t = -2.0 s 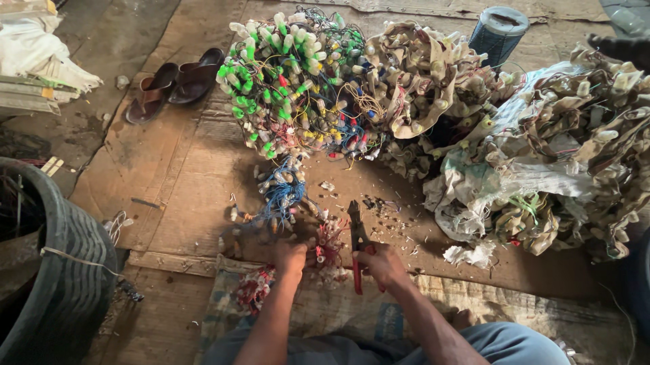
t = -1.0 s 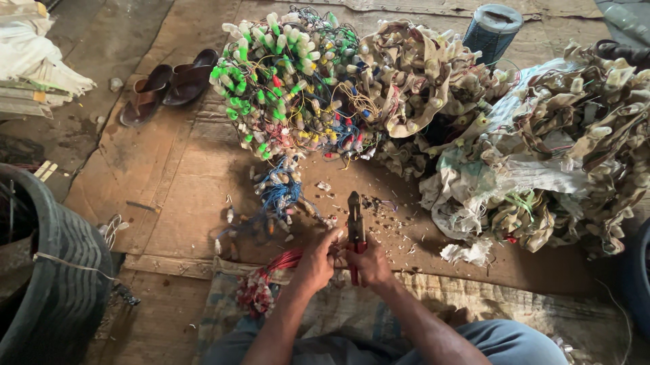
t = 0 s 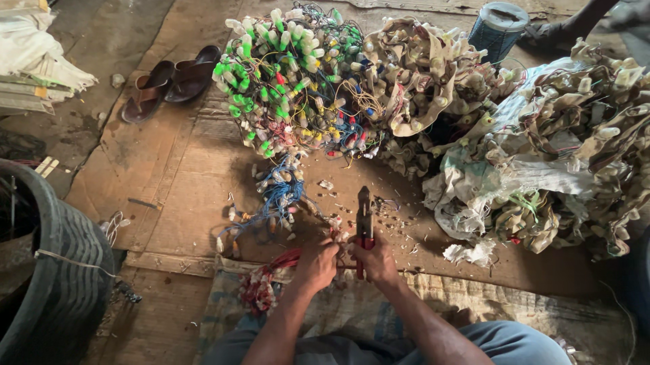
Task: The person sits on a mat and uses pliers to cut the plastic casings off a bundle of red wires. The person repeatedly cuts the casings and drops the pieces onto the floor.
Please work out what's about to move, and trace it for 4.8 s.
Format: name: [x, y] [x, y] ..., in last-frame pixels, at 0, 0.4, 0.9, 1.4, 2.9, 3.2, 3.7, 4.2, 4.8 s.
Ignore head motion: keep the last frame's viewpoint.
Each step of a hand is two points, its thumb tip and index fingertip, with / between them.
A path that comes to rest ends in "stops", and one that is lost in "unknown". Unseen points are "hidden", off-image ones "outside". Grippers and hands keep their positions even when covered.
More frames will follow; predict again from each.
red-handled pliers: [364, 229] [364, 233] [365, 236] [371, 231] [353, 259] [353, 262] [351, 261] [362, 257] [342, 252]
left hand: [332, 257]/[333, 256] [336, 257]/[338, 257] [337, 259]/[344, 248] [331, 257]/[330, 249] [315, 227]/[318, 226] stops
right hand: [351, 247]/[355, 243] [351, 247]/[357, 240] [349, 252]/[357, 246] [358, 249]/[364, 242] [368, 261]/[346, 253] [355, 269]/[351, 260] [349, 270]/[347, 258] [368, 263]/[361, 257] [338, 267]/[348, 280]

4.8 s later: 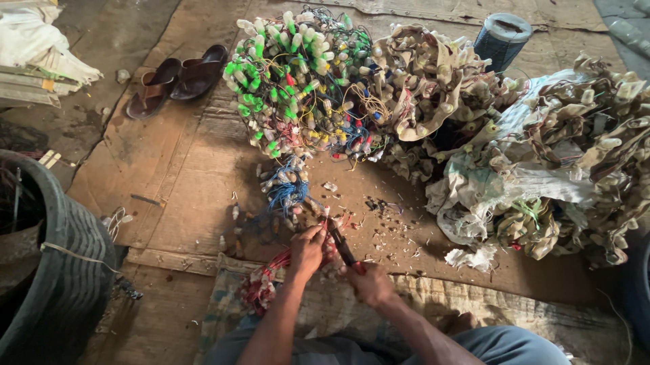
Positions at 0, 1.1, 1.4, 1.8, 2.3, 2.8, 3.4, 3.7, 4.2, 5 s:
red-handled pliers: [346, 253] [371, 228] [354, 257] [360, 259] [363, 260] [362, 261] [355, 265] [367, 241] [371, 231] [371, 225]
left hand: [323, 231]/[323, 227] [327, 245]/[330, 237] [320, 229]/[315, 225] [317, 229]/[316, 223] [321, 229]/[320, 226] [321, 231]/[322, 235] [325, 233]/[322, 228] [327, 233]/[323, 225] [338, 262]/[337, 258] [306, 227]/[309, 225]
right hand: [343, 269]/[352, 282] [373, 244]/[365, 243] [359, 276]/[357, 268] [365, 272]/[362, 251] [368, 268]/[365, 254] [363, 273]/[359, 254] [350, 271]/[355, 274] [361, 252]/[363, 267] [371, 242]/[370, 246] [368, 243]/[360, 236]

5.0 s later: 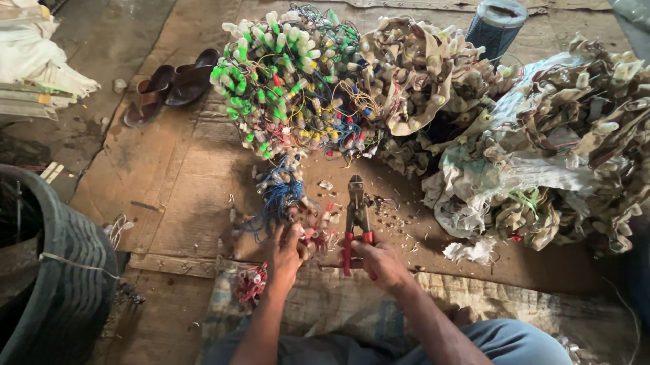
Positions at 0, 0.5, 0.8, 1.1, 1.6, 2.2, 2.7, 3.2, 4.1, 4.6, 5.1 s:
red-handled pliers: [359, 225] [354, 232] [360, 229] [365, 225] [357, 228] [364, 226] [349, 239] [354, 256] [357, 267] [345, 258] [365, 246]
left hand: [296, 229]/[299, 226] [329, 257]/[337, 245] [328, 257]/[332, 249] [327, 251]/[332, 244] [335, 258]/[337, 250] [340, 252]/[340, 244] [317, 235]/[316, 232] [314, 234]/[312, 229] [316, 239]/[315, 233] [317, 238]/[317, 229] [311, 230]/[312, 227]
right hand: [356, 242]/[348, 237] [340, 250]/[346, 237] [344, 246]/[351, 238] [350, 244]/[356, 236] [342, 249]/[355, 227] [349, 243]/[357, 234] [350, 250]/[351, 238] [354, 280]/[353, 271] [364, 272]/[358, 266] [345, 272]/[355, 280] [358, 250]/[367, 273]

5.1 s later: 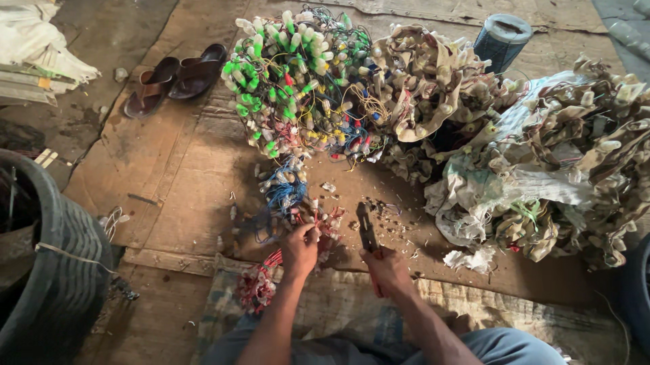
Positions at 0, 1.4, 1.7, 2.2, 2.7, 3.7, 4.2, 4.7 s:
red-handled pliers: [370, 246] [365, 245] [368, 247] [378, 253] [395, 257] [358, 263] [365, 235] [358, 219]
bundle of red wires: [283, 257] [292, 251] [292, 253] [290, 253] [274, 238] [280, 257] stops
left hand: [316, 228]/[316, 225] [325, 254]/[326, 247] [327, 251]/[324, 244] [316, 257]/[313, 254] [269, 231]/[262, 221] [322, 229]/[322, 227] [324, 233]/[325, 228] [326, 243]/[329, 226]
right hand: [363, 250]/[371, 273] [363, 258]/[368, 264] [364, 259]/[371, 266] [377, 266]/[381, 270] [391, 264]/[388, 266] [361, 285]/[361, 278] [360, 257]/[363, 237] [344, 234]/[350, 229]

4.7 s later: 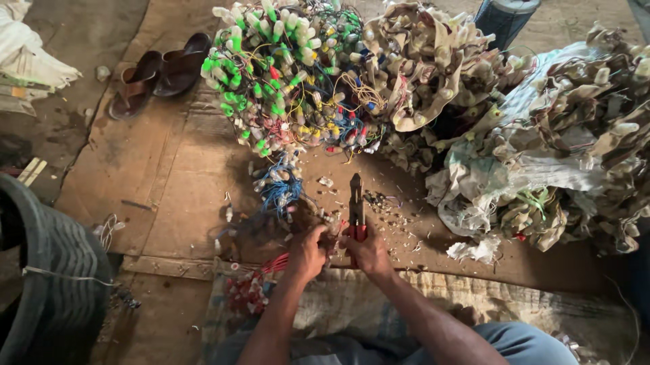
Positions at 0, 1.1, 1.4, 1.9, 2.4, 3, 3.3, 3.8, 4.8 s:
red-handled pliers: [356, 220] [363, 228] [380, 244] [371, 264] [367, 227] [360, 226] [358, 227] [363, 223] [362, 256]
left hand: [324, 246]/[327, 227] [331, 240]/[328, 229] [329, 238]/[330, 240] [330, 235]/[330, 225] [328, 249]/[337, 244] [331, 246]/[340, 225] [333, 249]/[341, 238] [341, 246]/[340, 241] [325, 228]/[325, 223]
right hand: [342, 237]/[349, 230] [361, 241]/[365, 244] [383, 264]/[374, 251] [376, 272]/[375, 264] [354, 246]/[360, 239] [346, 246]/[350, 243] [345, 246]/[353, 240] [352, 240]/[356, 238] [368, 260]/[366, 256]

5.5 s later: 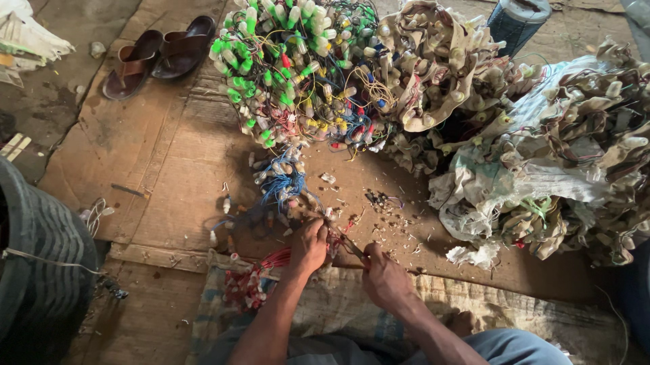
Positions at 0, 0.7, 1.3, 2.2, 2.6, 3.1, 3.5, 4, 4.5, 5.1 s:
red-handled pliers: [361, 253] [365, 239] [376, 230] [354, 254] [355, 251] [350, 252] [356, 250] [368, 239] [383, 237] [370, 240]
left hand: [323, 230]/[324, 226] [328, 225]/[326, 223] [351, 247]/[348, 246] [332, 227]/[329, 223] [333, 227]/[332, 225] [332, 227]/[332, 224] [332, 224]/[327, 219] [318, 216]/[314, 214] [344, 239]/[342, 221] [321, 220]/[320, 217]
right hand: [369, 261]/[370, 261] [362, 252]/[375, 267] [376, 245]/[381, 252] [357, 276]/[363, 274] [361, 273]/[364, 269] [346, 265]/[344, 278] [357, 258]/[363, 258] [361, 248]/[367, 264] [381, 248]/[393, 263] [364, 251]/[369, 257]

